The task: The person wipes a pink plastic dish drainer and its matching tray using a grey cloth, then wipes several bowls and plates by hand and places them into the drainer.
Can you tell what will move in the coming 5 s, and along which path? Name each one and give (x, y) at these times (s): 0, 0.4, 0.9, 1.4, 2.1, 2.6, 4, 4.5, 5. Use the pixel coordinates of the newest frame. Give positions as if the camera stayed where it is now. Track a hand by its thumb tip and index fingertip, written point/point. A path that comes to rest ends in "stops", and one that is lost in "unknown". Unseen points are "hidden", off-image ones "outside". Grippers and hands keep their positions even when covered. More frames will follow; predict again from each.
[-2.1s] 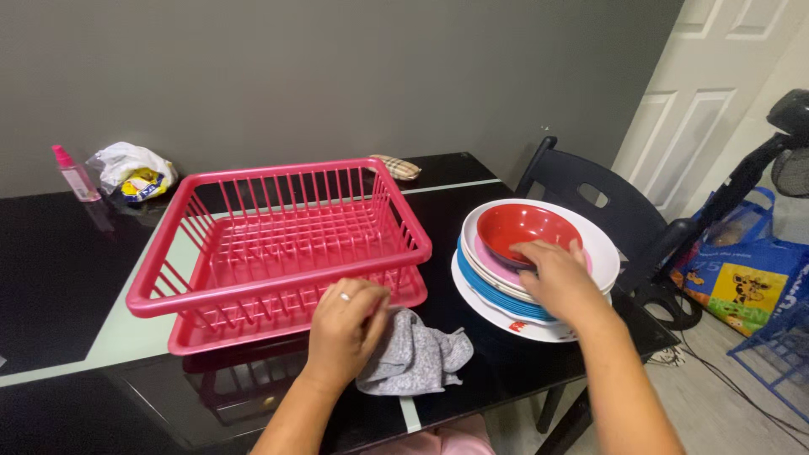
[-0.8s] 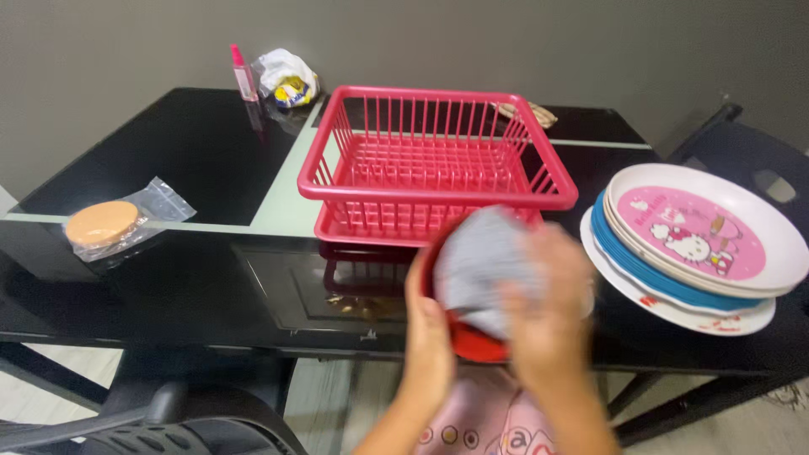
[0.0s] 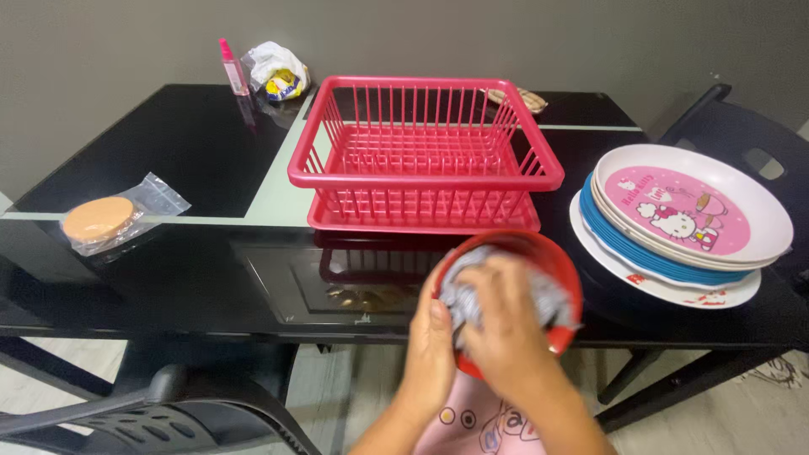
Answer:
red and black bowl: (508, 301) (493, 290) (491, 309) (491, 293) (487, 309) (496, 309) (494, 292) (475, 288) (496, 296)
grey cloth: (506, 297) (507, 306) (535, 333) (523, 335) (555, 304) (557, 275) (557, 294) (536, 291) (569, 262)
left hand: (431, 298)/(449, 257) (424, 291)/(439, 254) (430, 303)/(442, 281) (437, 306)/(438, 261) (426, 297)/(442, 264) (431, 296)/(452, 265) (449, 310)/(431, 267) (413, 286)/(433, 251) (431, 291)/(449, 257)
right hand: (474, 322)/(470, 278) (457, 353)/(451, 303) (484, 361)/(472, 333) (482, 369)/(473, 343) (497, 329)/(485, 297) (495, 310)/(487, 271) (543, 276)/(569, 258) (481, 319)/(471, 282) (497, 294)/(488, 264)

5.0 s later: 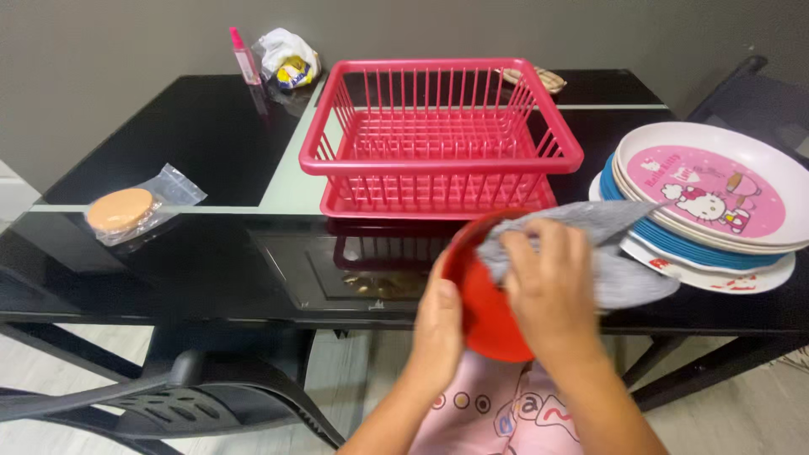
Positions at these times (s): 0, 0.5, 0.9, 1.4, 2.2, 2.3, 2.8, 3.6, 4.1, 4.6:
red and black bowl: (506, 286) (508, 293) (488, 293) (511, 331) (509, 294) (510, 295) (494, 263) (481, 284) (487, 252) (488, 260)
grey cloth: (582, 250) (520, 268) (538, 247) (528, 272) (565, 279) (563, 282) (550, 278) (542, 303) (652, 254) (497, 230)
left hand: (439, 281)/(457, 247) (433, 277)/(453, 244) (422, 273)/(444, 242) (463, 290)/(482, 272) (479, 287)/(475, 245) (481, 296)/(463, 246) (443, 280)/(457, 246) (426, 257)/(451, 235) (426, 251)/(445, 261) (450, 267)/(470, 265)
right hand: (508, 284)/(497, 253) (481, 303)/(471, 268) (535, 270)/(540, 219) (532, 290)/(514, 245) (546, 269)/(567, 240) (552, 266)/(577, 242) (502, 317)/(477, 272) (493, 364)/(511, 322) (654, 260)/(662, 219) (479, 257)/(488, 209)

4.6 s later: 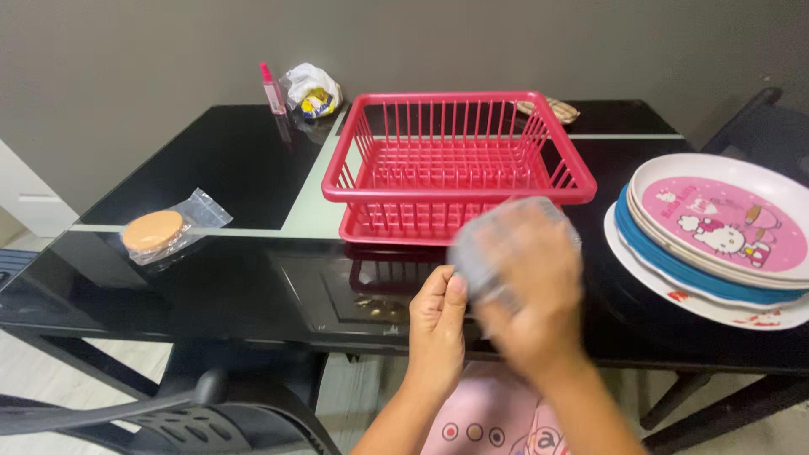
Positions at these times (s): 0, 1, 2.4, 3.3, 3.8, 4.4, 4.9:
red and black bowl: (499, 272) (476, 254) (350, 133) (352, 144) stops
grey cloth: (508, 243) (547, 240) (507, 275) (530, 273) (532, 273) (527, 237) (519, 235)
pink and white Hello Kitty plate: (726, 217) (726, 217) (726, 217) (726, 217) (726, 217) (773, 195) (758, 189)
left hand: (462, 278)/(482, 277) (422, 257)/(440, 268) (329, 124)/(315, 113) (305, 179)/(320, 190) (411, 198)/(379, 178) (658, 201)/(642, 175) (653, 149)/(630, 132)
right hand: (491, 269)/(500, 222) (538, 242)/(546, 222) (499, 254)/(506, 250) (535, 231)/(544, 221) (538, 240)/(539, 238) (535, 237)/(541, 235) (530, 235)/(540, 234)

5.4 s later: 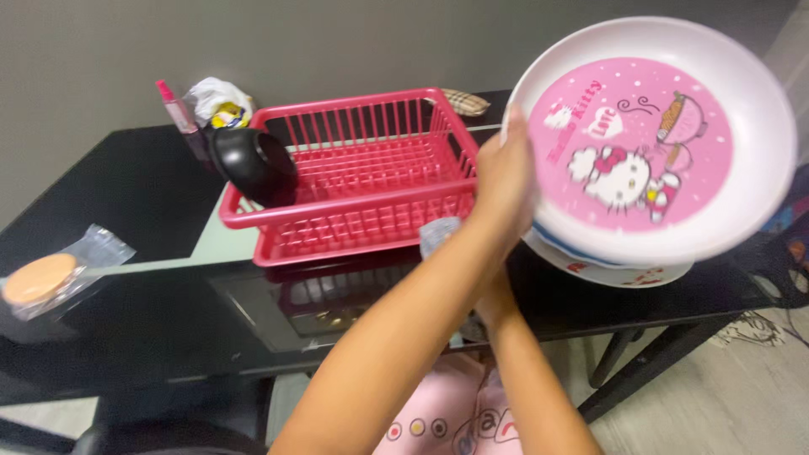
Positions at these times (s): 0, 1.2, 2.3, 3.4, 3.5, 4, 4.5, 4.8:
grey cloth: (440, 238) (496, 293) (433, 304) (556, 360) (548, 365) (525, 346) (530, 327) (545, 319)
pink and white Hello Kitty plate: (647, 139) (442, 307) (426, 316) (416, 356) (404, 358) (386, 344) (384, 327) (379, 347)
left hand: (512, 116)/(539, 123) (348, 282)/(371, 258) (346, 283)/(365, 259) (347, 295)/(370, 288) (339, 299)/(363, 289) (327, 308)/(326, 281) (326, 293)/(326, 265) (335, 278)/(329, 255)
right hand: (457, 240)/(470, 236) (411, 300)/(418, 258) (445, 261)/(443, 235) (544, 313)/(526, 301) (526, 309)/(510, 302) (501, 298)/(488, 295) (534, 268)/(524, 263) (566, 257)/(561, 238)

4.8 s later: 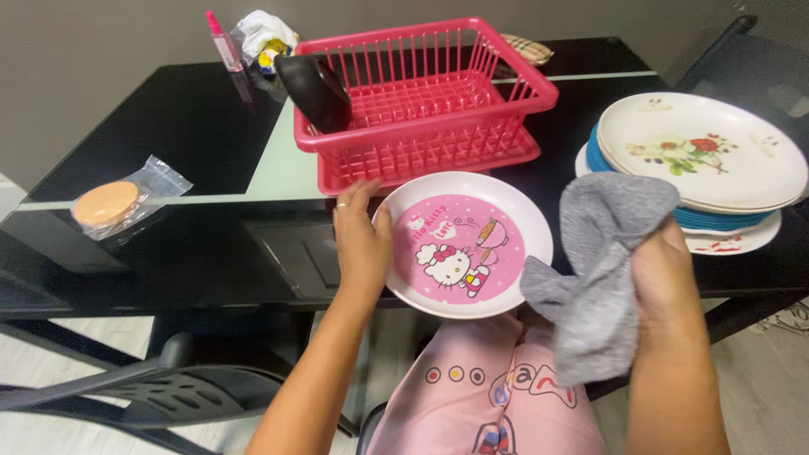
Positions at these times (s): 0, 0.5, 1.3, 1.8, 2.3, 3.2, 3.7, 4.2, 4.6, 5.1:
grey cloth: (600, 268) (500, 211) (459, 185) (484, 156) (481, 175) (503, 168) (513, 218) (528, 256) (550, 179) (484, 228)
left hand: (389, 210)/(385, 187) (444, 168)/(433, 172) (352, 128)/(354, 110) (327, 123)/(318, 133) (324, 107)/(313, 108) (391, 131)/(353, 85) (502, 187)/(489, 143) (523, 224)/(528, 155) (392, 197)/(368, 182) (387, 225)/(377, 228)
right hand: (635, 203)/(629, 186) (577, 162)/(577, 150) (581, 161)/(584, 102) (636, 131)/(669, 107) (619, 186)/(655, 175) (621, 151)/(651, 116) (530, 189)/(559, 160) (565, 220)/(576, 151) (558, 161)/(573, 132) (513, 231)/(536, 194)

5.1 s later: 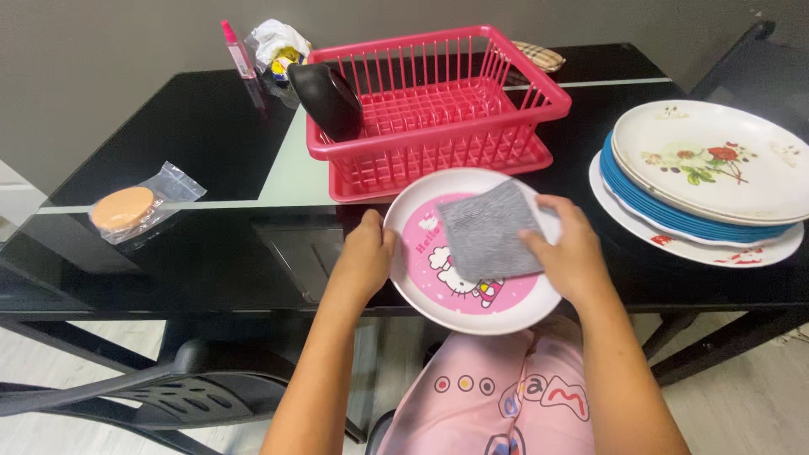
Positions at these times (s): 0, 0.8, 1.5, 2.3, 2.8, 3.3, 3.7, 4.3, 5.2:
grey cloth: (490, 233) (544, 262) (505, 270) (575, 270) (567, 287) (524, 249) (597, 262) (606, 266) (577, 262)
pink and white Hello Kitty plate: (474, 252) (554, 312) (537, 293) (515, 280) (505, 274) (545, 342) (543, 329) (552, 329) (543, 340)
left hand: (393, 229)/(384, 232) (451, 319)/(457, 280) (433, 298)/(440, 263) (413, 303)/(425, 269) (403, 300)/(410, 265) (458, 320)/(471, 288) (443, 310)/(452, 277) (457, 298)/(469, 286) (461, 294)/(472, 296)
right hand: (520, 236)/(543, 199) (486, 309)/(508, 251) (464, 306)/(486, 249) (515, 307)/(542, 248) (511, 324)/(539, 263) (510, 280)/(518, 226) (583, 263)/(600, 235) (589, 264)/(604, 242) (577, 274)/(590, 242)

